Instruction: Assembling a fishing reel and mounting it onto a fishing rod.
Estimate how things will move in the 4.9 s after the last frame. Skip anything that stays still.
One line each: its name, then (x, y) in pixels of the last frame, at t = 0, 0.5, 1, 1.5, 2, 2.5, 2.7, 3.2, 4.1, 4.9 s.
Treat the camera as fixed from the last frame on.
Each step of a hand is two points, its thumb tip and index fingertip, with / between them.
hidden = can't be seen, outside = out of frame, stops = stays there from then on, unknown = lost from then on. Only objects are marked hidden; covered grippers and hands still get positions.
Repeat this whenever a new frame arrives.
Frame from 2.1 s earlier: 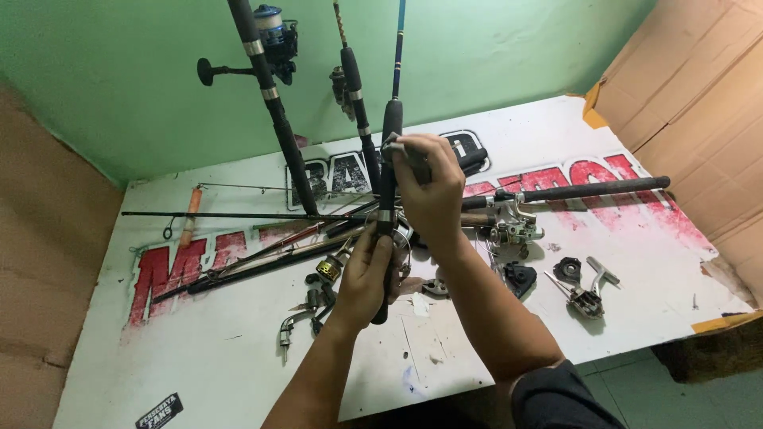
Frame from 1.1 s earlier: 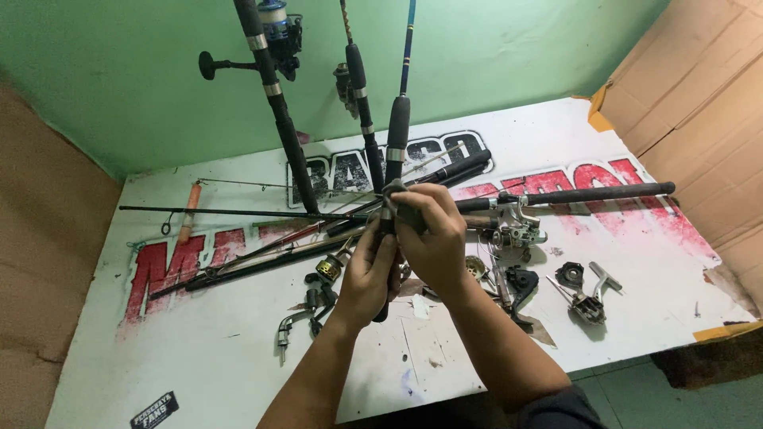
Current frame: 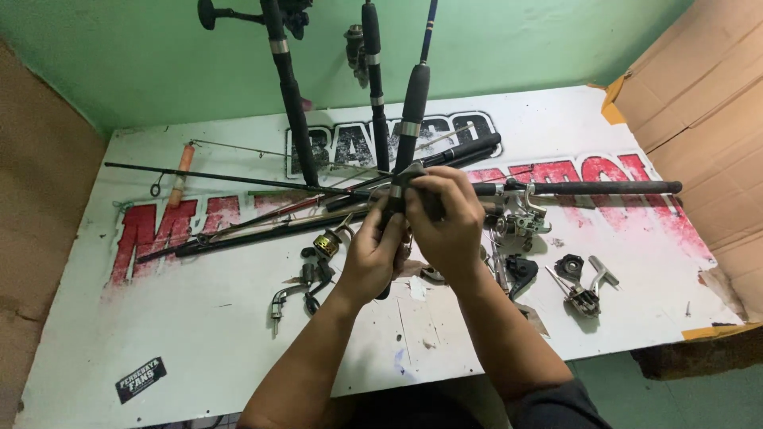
right hand: (407, 189)/(412, 182) (405, 203)/(401, 190) (396, 185)/(410, 167) (404, 186)/(421, 165) stops

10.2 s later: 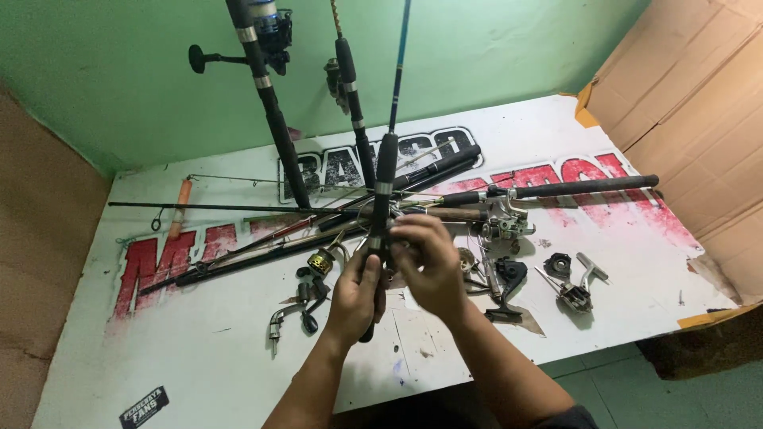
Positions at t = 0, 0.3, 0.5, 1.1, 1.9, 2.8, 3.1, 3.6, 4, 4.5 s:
blue fishing rod with black handle: (384, 188) (387, 198) (389, 195) (394, 158) (395, 150) stops
small gray cloth: (408, 248) (406, 248) (404, 243) (407, 212) (410, 204) stops
left hand: (370, 258)/(386, 259) (376, 269)/(388, 263) (375, 265)/(392, 272) (380, 246)/(400, 243) (384, 240)/(402, 231) (386, 240)/(405, 232) (387, 240)/(405, 230) (388, 240)/(406, 230) (388, 238)/(411, 241) (387, 238)/(406, 230)
right hand: (390, 245)/(390, 232) (392, 252)/(392, 230) (383, 257)/(395, 222) (385, 218)/(399, 181) (388, 210)/(400, 172) stops

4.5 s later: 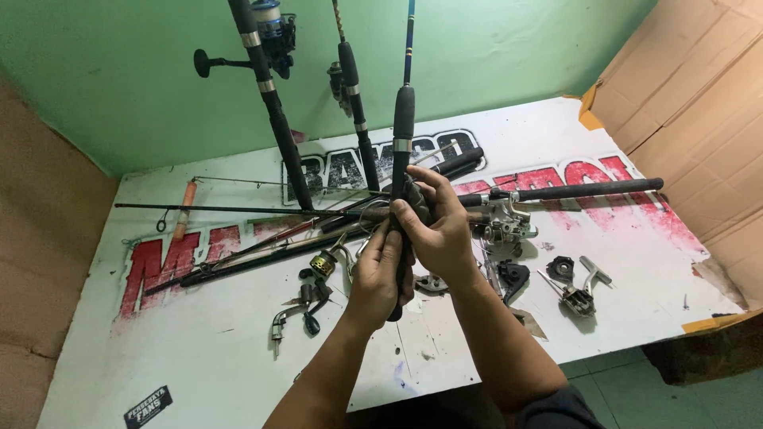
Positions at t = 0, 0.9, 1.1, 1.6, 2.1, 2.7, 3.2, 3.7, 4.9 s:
blue fishing rod with black handle: (402, 147) (401, 147) (402, 146) (401, 148) (402, 147) (402, 146) (398, 156) (387, 206) (396, 239)
small gray cloth: (416, 199) (415, 199) (416, 200) (414, 200) (415, 200) (416, 199) (420, 213) (403, 253) (413, 278)
left hand: (389, 234)/(408, 226) (391, 236)/(410, 228) (391, 235)/(410, 230) (390, 238)/(409, 228) (390, 234)/(411, 230) (393, 236)/(408, 222) (391, 245)/(399, 229) (382, 286)/(386, 264) (386, 291)/(402, 308)
right hand: (392, 205)/(404, 167) (393, 205)/(405, 168) (395, 205)/(407, 168) (395, 206)/(407, 170) (394, 207)/(408, 169) (396, 206)/(409, 169) (408, 214)/(412, 187) (394, 258)/(395, 233) (407, 273)/(404, 266)

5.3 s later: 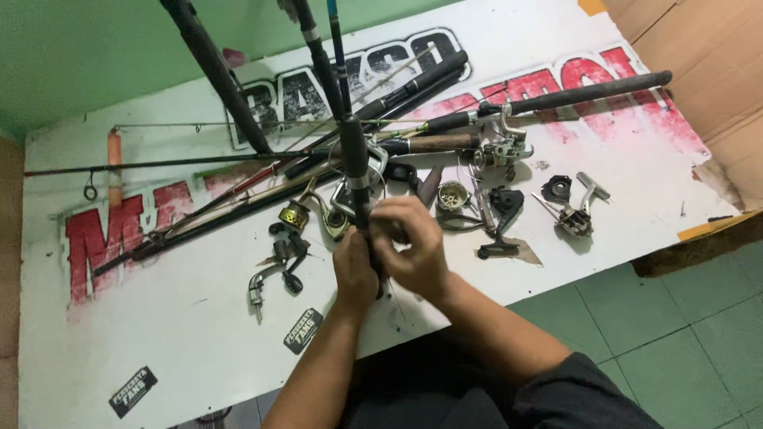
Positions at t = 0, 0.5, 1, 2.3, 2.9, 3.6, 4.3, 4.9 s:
blue fishing rod with black handle: (356, 181) (348, 177) (356, 171) (349, 162) (347, 167) (373, 168) (357, 176) (355, 181)
small gray cloth: (389, 231) (380, 233) (381, 231) (373, 231) (376, 234) (392, 199) (385, 228) (383, 223)
left hand: (354, 232)/(381, 248) (354, 234)/(376, 231) (356, 227)/(374, 236) (349, 228)/(366, 210) (351, 229)/(371, 239) (371, 235)/(375, 206) (348, 223)/(375, 258) (353, 243)/(370, 228)
right hand: (371, 223)/(371, 214) (365, 232)/(364, 221) (363, 229)/(362, 220) (364, 233)/(359, 219) (369, 229)/(362, 219) (383, 190)/(375, 181) (366, 220)/(364, 211) (358, 213)/(360, 207)

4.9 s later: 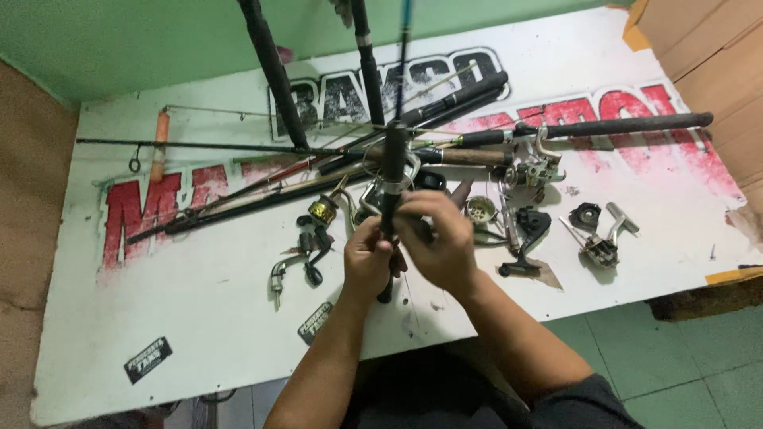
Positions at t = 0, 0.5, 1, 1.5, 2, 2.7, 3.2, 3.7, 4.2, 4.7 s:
blue fishing rod with black handle: (392, 185) (394, 162) (386, 168) (387, 172) (387, 177) (402, 178) (399, 190) (400, 201) (378, 228) (384, 226)
small gray cloth: (415, 226) (414, 194) (409, 208) (405, 216) (421, 204) (437, 184) (413, 214) (426, 223) (459, 225) (437, 223)
left hand: (384, 242)/(398, 231) (375, 203)/(398, 202) (375, 209)/(397, 212) (375, 209)/(397, 211) (378, 216)/(399, 214) (391, 218)/(407, 233) (368, 226)/(398, 249) (374, 219)/(357, 179) (376, 230)/(376, 216) (376, 232)/(373, 217)
right hand: (392, 215)/(396, 209) (401, 187)/(396, 176) (391, 199)/(388, 192) (389, 206)/(387, 200) (414, 195)/(411, 184) (418, 169)/(416, 157) (384, 213)/(400, 172) (402, 229)/(408, 201) (446, 222)/(447, 193) (443, 225)/(441, 202)

